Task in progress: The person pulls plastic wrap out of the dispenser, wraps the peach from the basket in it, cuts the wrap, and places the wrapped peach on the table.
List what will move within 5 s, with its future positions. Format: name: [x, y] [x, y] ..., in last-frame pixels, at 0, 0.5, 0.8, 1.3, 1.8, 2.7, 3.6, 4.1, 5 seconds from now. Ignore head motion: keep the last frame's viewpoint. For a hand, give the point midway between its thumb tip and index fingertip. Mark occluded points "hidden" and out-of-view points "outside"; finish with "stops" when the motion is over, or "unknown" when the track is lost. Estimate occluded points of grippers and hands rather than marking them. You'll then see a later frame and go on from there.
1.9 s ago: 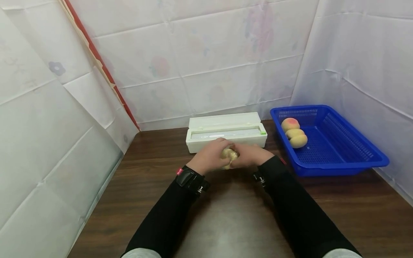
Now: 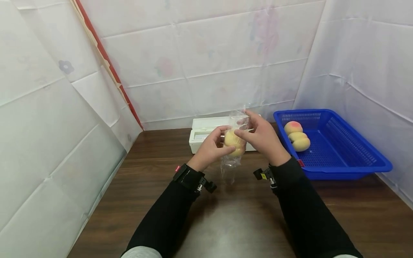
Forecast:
yellow-pink peach: [234, 143] [234, 142] [231, 139] [226, 139] [230, 139] [229, 136] [230, 137] [233, 141] [229, 142]
clear plastic wrap sheet: [234, 146] [232, 150] [230, 153] [227, 153] [230, 151] [230, 133] [232, 128] [237, 132] [232, 138]
left hand: [229, 138] [229, 136] [223, 130] [218, 127] [220, 126] [217, 125] [225, 134] [227, 134] [228, 139]
right hand: [234, 119] [232, 128] [228, 132] [224, 137] [227, 133] [222, 135] [227, 126] [230, 121] [225, 138]

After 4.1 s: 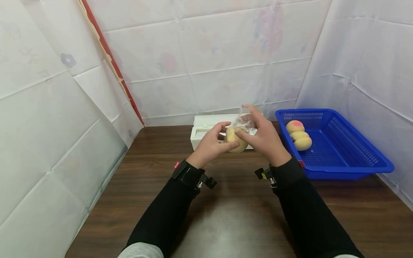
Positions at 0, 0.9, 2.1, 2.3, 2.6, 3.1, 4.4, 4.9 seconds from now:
yellow-pink peach: [236, 139] [233, 140] [237, 141] [237, 140] [237, 139] [235, 125] [230, 123] [233, 127]
clear plastic wrap sheet: [241, 130] [236, 136] [238, 137] [238, 137] [238, 136] [237, 125] [230, 124] [233, 126]
left hand: [231, 132] [231, 137] [233, 142] [234, 143] [234, 142] [225, 120] [217, 119] [224, 119]
right hand: [234, 119] [229, 136] [237, 126] [237, 125] [235, 128] [235, 122] stops

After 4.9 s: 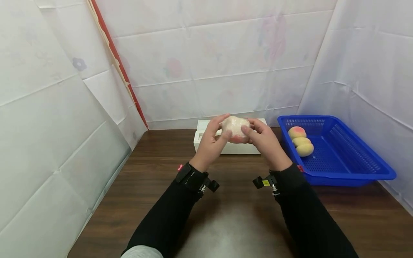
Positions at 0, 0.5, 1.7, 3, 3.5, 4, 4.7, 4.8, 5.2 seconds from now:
yellow-pink peach: [236, 130] [237, 141] [234, 138] [232, 136] [231, 135] [228, 138] [234, 145] [236, 148] [235, 152]
clear plastic wrap sheet: [236, 129] [237, 140] [234, 138] [232, 136] [231, 135] [228, 138] [234, 144] [236, 148] [235, 149]
left hand: [227, 123] [239, 140] [221, 121] [219, 124] [218, 125] [221, 131] [224, 134] [227, 138] [226, 140]
right hand: [235, 125] [236, 134] [225, 131] [224, 138] [229, 131] [227, 136] [231, 133] [232, 131] [229, 136]

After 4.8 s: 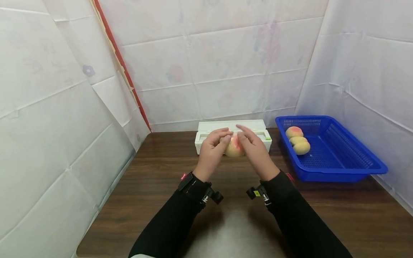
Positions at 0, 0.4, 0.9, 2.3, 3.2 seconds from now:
yellow-pink peach: [234, 145] [234, 149] [231, 147] [234, 170] [235, 170]
clear plastic wrap sheet: [234, 145] [234, 147] [231, 146] [234, 169] [235, 169]
left hand: [226, 136] [225, 138] [225, 140] [226, 169] [226, 170]
right hand: [230, 130] [228, 135] [227, 141] [228, 167] [229, 168]

